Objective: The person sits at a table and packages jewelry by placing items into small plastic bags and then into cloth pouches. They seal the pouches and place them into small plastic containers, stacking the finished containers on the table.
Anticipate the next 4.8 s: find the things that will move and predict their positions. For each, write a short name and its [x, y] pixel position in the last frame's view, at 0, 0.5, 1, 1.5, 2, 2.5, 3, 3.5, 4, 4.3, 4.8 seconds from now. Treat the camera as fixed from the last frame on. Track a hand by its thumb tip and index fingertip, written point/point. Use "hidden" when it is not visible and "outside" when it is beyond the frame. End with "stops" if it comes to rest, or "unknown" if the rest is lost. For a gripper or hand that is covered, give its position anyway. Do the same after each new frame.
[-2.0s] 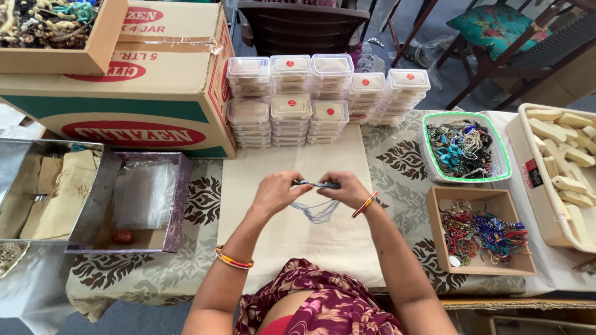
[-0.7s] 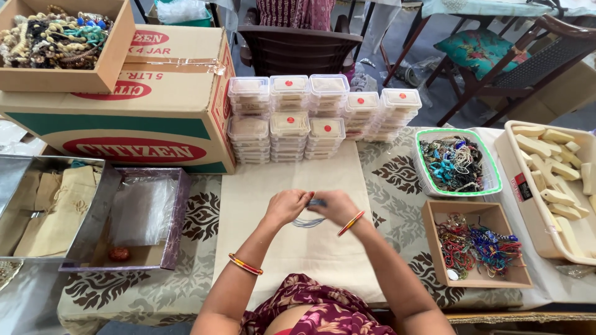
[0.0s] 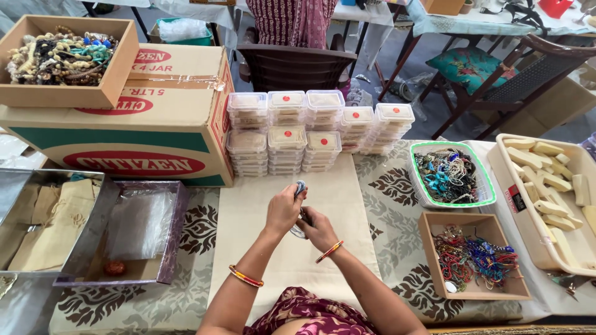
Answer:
blue beaded necklace: [300, 207] [318, 212] [306, 196] [316, 216] [318, 217] [317, 216] [318, 224] [309, 217] [303, 219] [299, 217] [320, 208]
left hand: [305, 190]/[305, 189] [321, 205]/[328, 210] [304, 203]/[303, 192] [314, 219]/[320, 215] [315, 219]/[318, 218] [318, 223]/[314, 224] [315, 225]/[312, 223] [301, 214]/[298, 212] [306, 228]/[300, 223] [277, 220]/[270, 204] [155, 248]/[138, 230]
right hand: [300, 216]/[298, 214] [331, 195]/[330, 197] [311, 215]/[313, 206] [323, 211]/[324, 199] [324, 217]/[322, 204] [321, 222]/[321, 207] [324, 227]/[318, 215] [320, 203]/[298, 207] [308, 206]/[294, 214] [303, 207]/[298, 208] [326, 200]/[319, 199]

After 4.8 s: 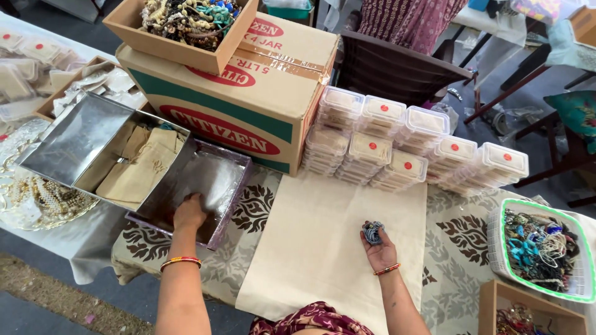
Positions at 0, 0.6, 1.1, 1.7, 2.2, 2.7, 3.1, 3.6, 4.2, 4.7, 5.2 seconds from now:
blue beaded necklace: [372, 232] [372, 231] [363, 238] [352, 247] [323, 245] [320, 238] [342, 233] [339, 230] [338, 223] [336, 217] [317, 220]
small clear plastic bag: hidden [209, 181] [347, 225] [326, 225] [315, 227] [317, 218] [335, 229] [336, 232] [332, 247] [327, 217] [339, 203]
left hand: [207, 214]/[197, 193] [212, 189]/[208, 189] [365, 248]/[358, 235] [345, 242]/[345, 242] [315, 221]/[312, 213] [306, 204]/[308, 205] [319, 225]/[330, 220] [326, 233]/[338, 216] [324, 227]/[328, 222] [302, 209]/[293, 193] [316, 219]/[323, 207]
right hand: [381, 227]/[373, 222] [380, 224]/[372, 220] [348, 232]/[340, 227] [355, 235]/[347, 234] [319, 240]/[321, 220] [314, 236]/[315, 226] [338, 230]/[341, 220] [341, 226]/[347, 218] [324, 245]/[344, 206] [337, 212]/[335, 206] [394, 207]/[376, 194]

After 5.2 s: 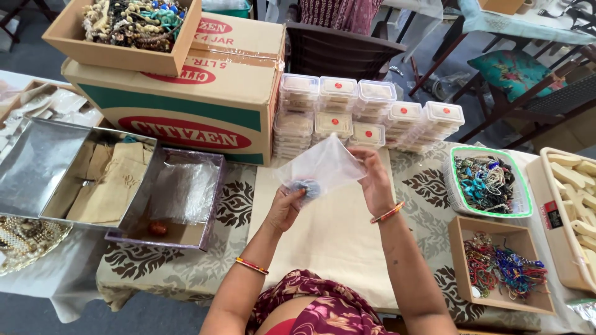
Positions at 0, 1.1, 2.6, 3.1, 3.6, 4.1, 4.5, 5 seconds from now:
blue beaded necklace: [305, 189] [306, 191] [320, 205] [313, 199] [309, 192] [308, 190] [323, 184] [324, 197]
small clear plastic bag: [322, 168] [322, 176] [333, 188] [330, 188] [329, 184] [332, 189] [342, 167] [332, 178]
left hand: [304, 190]/[307, 179] [305, 191]/[309, 181] [327, 210]/[328, 196] [313, 190]/[318, 185] [308, 181]/[315, 176] [300, 178]/[313, 180] [328, 190]/[329, 177] [324, 189]/[325, 185]
right hand: [372, 158]/[354, 151] [350, 181]/[352, 178] [359, 189]/[359, 186] [357, 187]/[358, 181] [356, 182]/[356, 176] [362, 184]/[359, 179] [343, 176]/[337, 175] [332, 186]/[328, 181]

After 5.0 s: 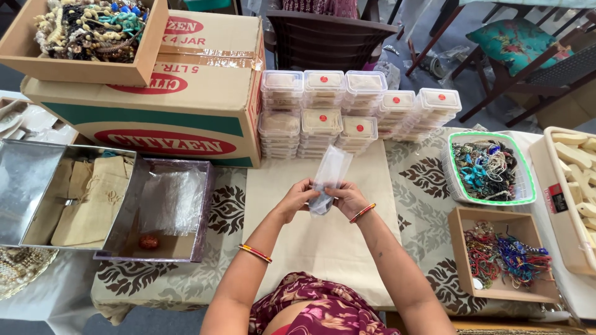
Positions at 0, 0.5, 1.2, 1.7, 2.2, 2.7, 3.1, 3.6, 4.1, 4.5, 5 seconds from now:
blue beaded necklace: [320, 201] [316, 199] [319, 204] [318, 192] [318, 197] [315, 196] [318, 198] [317, 201] [306, 202] [343, 202] [345, 202]
small clear plastic bag: [328, 181] [317, 200] [326, 195] [329, 174] [323, 200] [322, 196] [324, 191] [318, 199] [307, 202] [343, 202] [345, 202]
left hand: [320, 193]/[322, 188] [317, 189]/[316, 186] [318, 194]/[321, 186] [323, 201]/[324, 188] [323, 195]/[323, 184] [314, 188]/[317, 188] [320, 196]/[318, 190] [316, 194]/[315, 189] [297, 196]/[305, 195] [175, 197]/[169, 188] [183, 206]/[174, 198]
right hand: [328, 189]/[324, 183] [325, 195]/[316, 190] [327, 194]/[328, 188] [325, 191]/[327, 179] [322, 197]/[320, 188] [320, 206]/[320, 190] [327, 191]/[323, 187] [332, 199]/[318, 190] [309, 212]/[310, 196] [352, 196]/[347, 195] [353, 196]/[348, 196]

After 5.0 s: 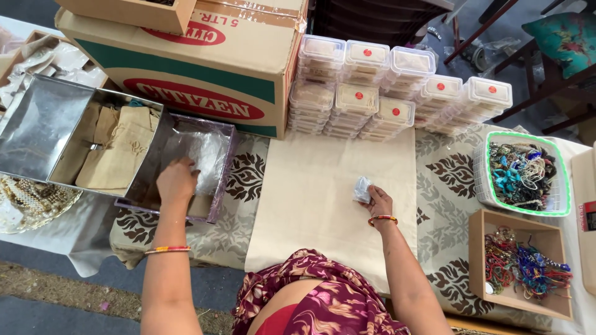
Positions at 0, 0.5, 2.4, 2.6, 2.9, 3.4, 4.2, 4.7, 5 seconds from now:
blue beaded necklace: [362, 191] [350, 193] [329, 211] [330, 216] [332, 223] [315, 205] [367, 211] [360, 205] [375, 175]
small clear plastic bag: [362, 191] [350, 193] [329, 211] [330, 216] [332, 223] [316, 205] [367, 211] [360, 205] [375, 175]
clear plastic container with red sticker: hidden hidden hidden outside [452, 274] [351, 214] [355, 216] [344, 209] [347, 211]
left hand: [200, 171]/[192, 163] [274, 183]/[271, 173] [336, 213]/[329, 204] [334, 217]/[329, 208] [338, 223]/[331, 211] [315, 204]/[310, 201] [330, 211]/[356, 197] [339, 226]/[340, 201] [331, 227]/[336, 188]
right hand: [372, 185]/[367, 184] [353, 190]/[355, 185] outside outside [457, 288]/[463, 254] [365, 233]/[357, 217] [371, 218]/[375, 210] [360, 221]/[360, 210] [364, 190]/[371, 183]

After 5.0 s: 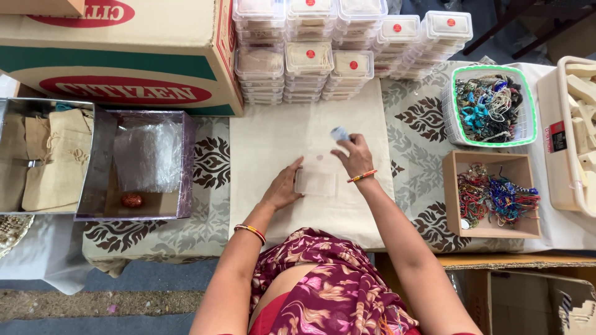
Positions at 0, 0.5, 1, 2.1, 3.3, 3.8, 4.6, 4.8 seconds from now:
blue beaded necklace: [340, 136] [313, 159] [314, 162] [314, 158] [430, 154] [323, 180] stops
small clear plastic bag: [340, 136] [313, 159] [314, 162] [314, 158] [430, 154] [323, 180] stops
clear plastic container with red sticker: [316, 179] [315, 161] [313, 159] [313, 156] [433, 151] [425, 151] stops
beige cloth pouch: [69, 136] [69, 136] [69, 136] [69, 136] [69, 136] [67, 131] [74, 68] [269, 107]
left hand: [304, 197]/[302, 157] [305, 182]/[299, 134] [311, 175]/[288, 132] [309, 173]/[292, 133] [253, 166]/[247, 150] [75, 153]/[59, 138] [102, 100]/[98, 97] [269, 138]/[269, 137]
right hand: [331, 154]/[337, 145] [319, 160]/[315, 150] [316, 158]/[326, 130] [320, 162]/[327, 150] [420, 158]/[432, 153] [326, 176]/[328, 173] stops

